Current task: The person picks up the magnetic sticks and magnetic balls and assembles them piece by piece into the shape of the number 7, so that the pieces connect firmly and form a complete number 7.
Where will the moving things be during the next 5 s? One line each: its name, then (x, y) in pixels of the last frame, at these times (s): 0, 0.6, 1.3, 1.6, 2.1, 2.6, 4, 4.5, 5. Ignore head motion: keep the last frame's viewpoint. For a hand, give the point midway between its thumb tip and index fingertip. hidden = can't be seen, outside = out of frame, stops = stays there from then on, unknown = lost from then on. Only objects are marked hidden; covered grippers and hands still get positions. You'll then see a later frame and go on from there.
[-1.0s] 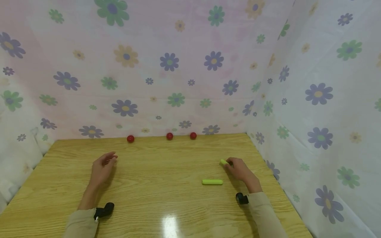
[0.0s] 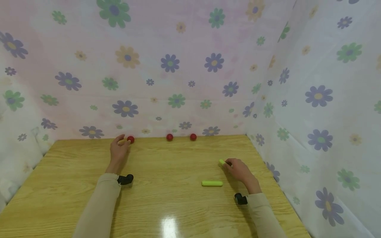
short yellow-green magnetic stick: (224, 163) (225, 162) (222, 161) (221, 161) (218, 159) (212, 160) (188, 167) (182, 166) (178, 162)
red magnetic ball: (131, 139) (133, 140) (140, 144) (140, 145) (140, 146) (142, 148) (158, 158) stops
left hand: (130, 138) (138, 140) (146, 144) (146, 145) (145, 147) (146, 147) (162, 158) stops
right hand: (227, 166) (228, 165) (225, 162) (224, 162) (221, 161) (216, 161) (191, 168) (185, 166) (181, 163)

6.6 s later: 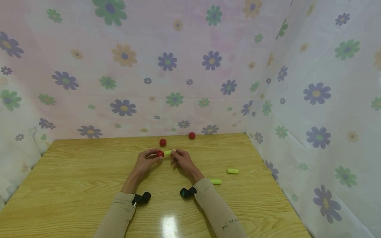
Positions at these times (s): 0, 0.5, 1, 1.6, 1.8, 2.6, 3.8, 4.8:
right hand: (174, 152) (174, 153) (174, 153) (175, 154) (175, 154) (177, 154) (182, 153) (187, 148)

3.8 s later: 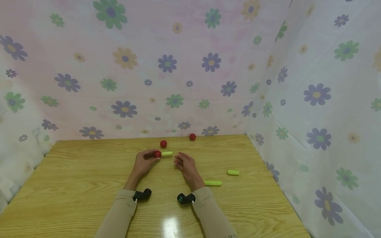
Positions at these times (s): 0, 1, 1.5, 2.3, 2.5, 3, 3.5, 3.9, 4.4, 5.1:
right hand: (182, 155) (187, 149) (196, 138) (201, 138) (199, 136) (197, 136) (195, 137) (193, 138) (196, 138) (196, 138)

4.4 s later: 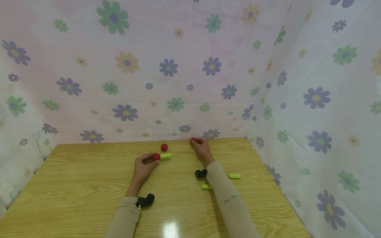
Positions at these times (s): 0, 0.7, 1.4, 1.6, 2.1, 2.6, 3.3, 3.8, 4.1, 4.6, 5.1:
red magnetic ball: (193, 141) (194, 141) (194, 142) (194, 142) (194, 143) (195, 142) (195, 140) (192, 143) (190, 144) (185, 150) (182, 153)
right hand: (196, 141) (196, 141) (196, 141) (197, 141) (197, 141) (198, 141) (198, 139) (194, 142) (193, 144) (188, 149) (186, 152)

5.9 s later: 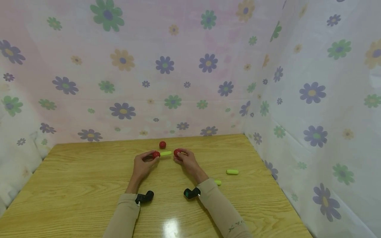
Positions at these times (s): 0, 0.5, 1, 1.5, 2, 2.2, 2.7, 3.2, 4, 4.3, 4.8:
right hand: (181, 152) (180, 152) (180, 152) (180, 152) (180, 153) (180, 153) (180, 153) (181, 154) (183, 154) (184, 155) (186, 160)

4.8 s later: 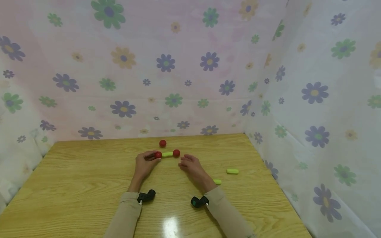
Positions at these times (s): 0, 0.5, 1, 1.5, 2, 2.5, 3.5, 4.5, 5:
long yellow-green magnetic stick: (217, 182) (217, 182) (217, 182) (211, 183) (210, 184) (206, 179) (198, 176) (190, 173) (184, 173)
right hand: (187, 159) (194, 167) (208, 175) (211, 181) (210, 183) (208, 177) (202, 172) (195, 170) (189, 169)

